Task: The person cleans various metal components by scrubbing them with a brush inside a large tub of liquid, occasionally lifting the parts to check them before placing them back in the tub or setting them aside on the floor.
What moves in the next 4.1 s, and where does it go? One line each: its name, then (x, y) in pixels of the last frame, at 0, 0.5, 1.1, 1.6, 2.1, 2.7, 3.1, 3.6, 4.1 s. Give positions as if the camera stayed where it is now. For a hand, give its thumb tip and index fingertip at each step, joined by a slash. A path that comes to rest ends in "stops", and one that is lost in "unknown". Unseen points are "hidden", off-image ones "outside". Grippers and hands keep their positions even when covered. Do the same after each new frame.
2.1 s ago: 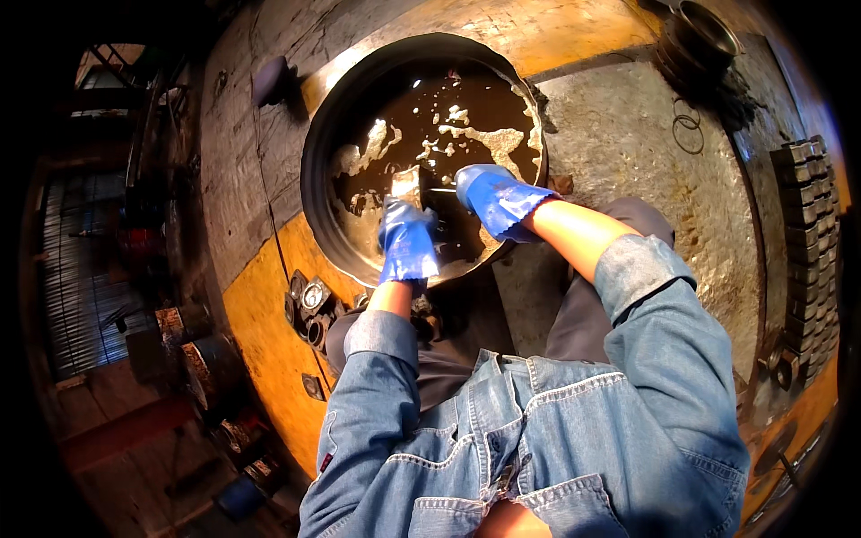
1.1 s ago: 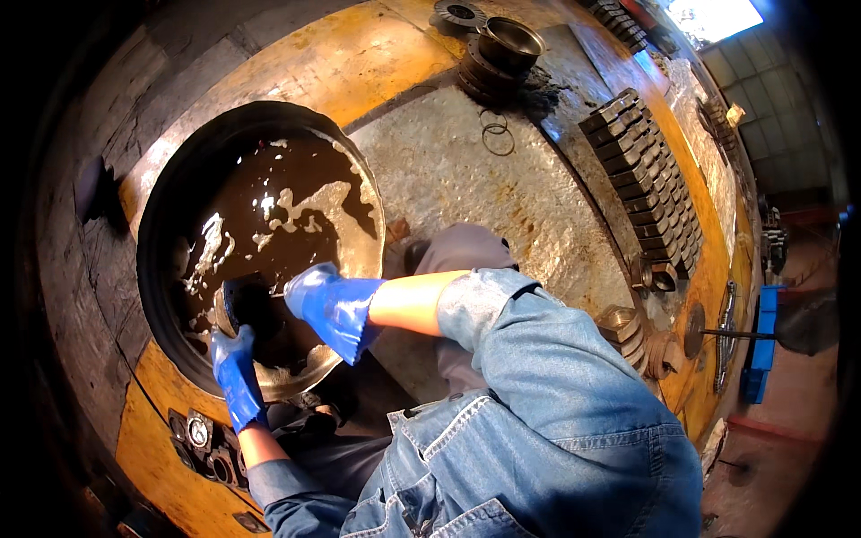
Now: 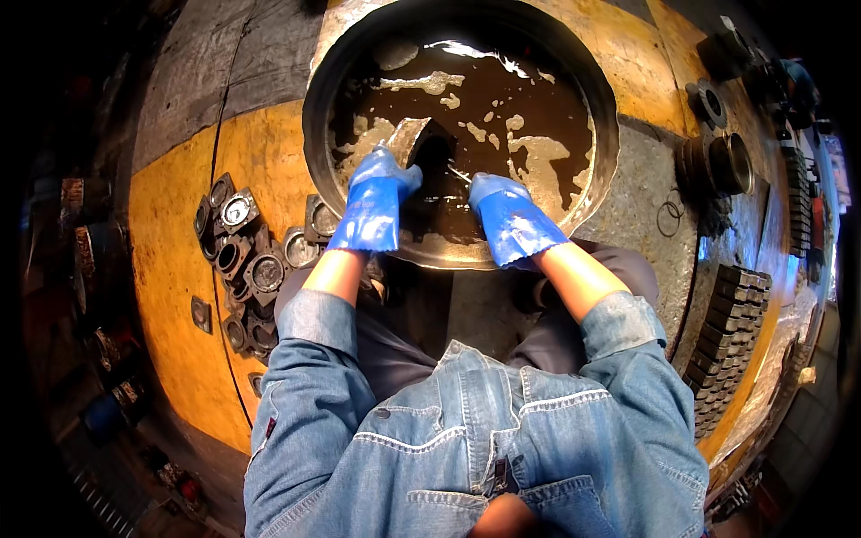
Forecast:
thin metal pick tool: (460, 175) (452, 187) (451, 187) (448, 191) (487, 226) hidden hidden hidden hidden
red-handled brush: hidden hidden hidden hidden hidden hidden hidden (514, 67) (494, 134)
left hand: (412, 172)/(381, 161) (412, 172)/(382, 164) (415, 171)/(384, 165) (407, 146)/(392, 156) (411, 143)/(402, 162) (411, 142)/(401, 157) (414, 145)/(384, 150) (411, 151)/(379, 156) (387, 133)/(394, 152)
right hand: (482, 193)/(482, 191) (479, 208)/(479, 211) (481, 212)/(481, 210) (479, 213)/(481, 216) (514, 236)/(524, 233) (514, 263)/(518, 238) (529, 70)/(546, 86) (502, 73)/(511, 86) (482, 126)/(470, 125)

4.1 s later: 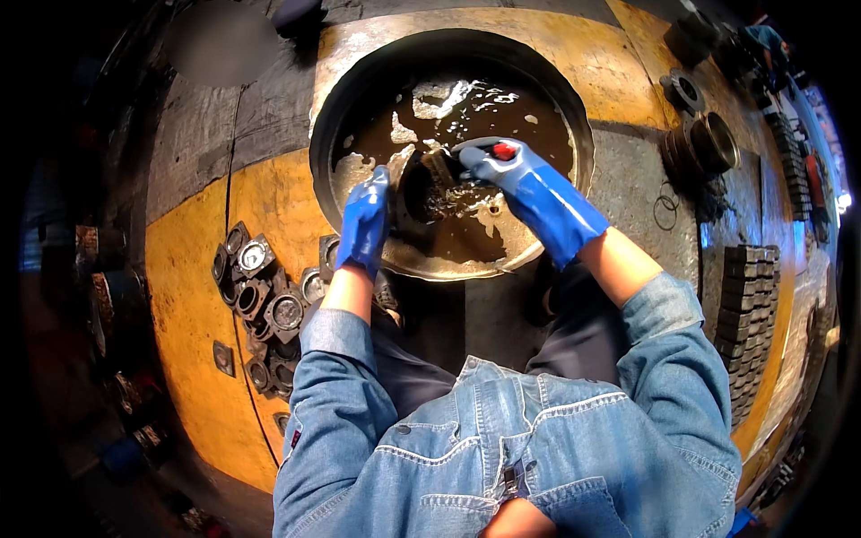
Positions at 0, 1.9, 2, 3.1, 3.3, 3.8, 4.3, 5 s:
square metal bearing housing: (416, 187) (398, 199) (399, 197) (402, 196) (408, 191) (409, 194) (402, 190) (409, 197)
red-handled brush: (474, 156) (432, 175) (435, 171) (451, 176) (438, 211) (472, 188) (439, 193) (470, 162)
left hand: (384, 168)/(393, 186) (378, 187)/(366, 194) (373, 196)/(365, 186) (370, 184)/(372, 191) (370, 178)/(376, 191) (368, 172)/(379, 204) (373, 174)/(375, 194) (380, 177)/(379, 189)
right hand: (462, 151)/(454, 153) (420, 179)/(409, 175) (427, 170)/(416, 164) (444, 167)/(433, 177) (423, 216)/(419, 220) (464, 196)/(467, 208) (423, 185)/(409, 189) (460, 163)/(459, 171)

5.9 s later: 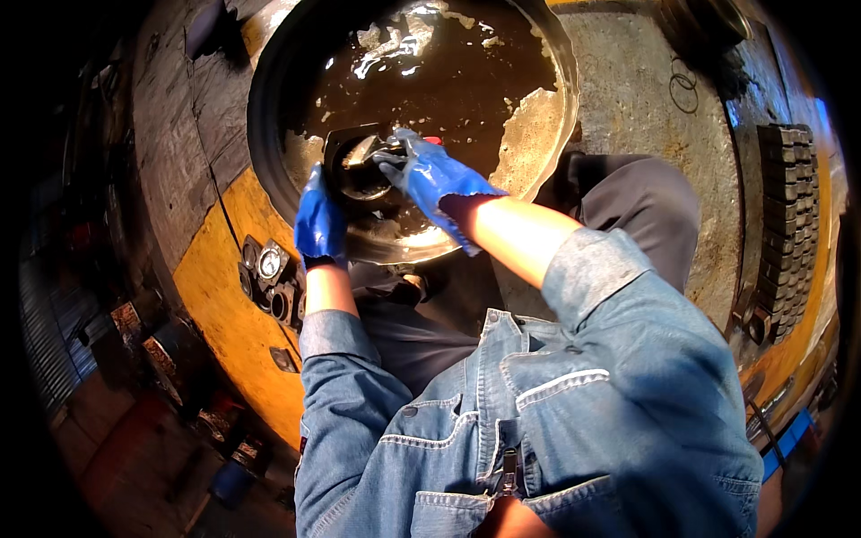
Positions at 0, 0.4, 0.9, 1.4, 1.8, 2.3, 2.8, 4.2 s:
red-handled brush: (397, 147) (365, 136) (369, 160) (373, 177) (398, 142) (377, 148) hidden hidden
left hand: (330, 176)/(330, 171) (325, 198)/(320, 171) (332, 179)/(331, 168) (325, 161)/(344, 163) (338, 186)/(334, 168) (344, 191)/(330, 169) (339, 188)/(341, 167) (324, 156)/(337, 150)
right hand: (401, 129)/(390, 138) (362, 159)/(365, 160) (397, 189)/(401, 179) (385, 178)/(386, 173) (390, 162)/(381, 151) (367, 163)/(366, 169) (407, 174)/(400, 158) (375, 155)/(377, 136)

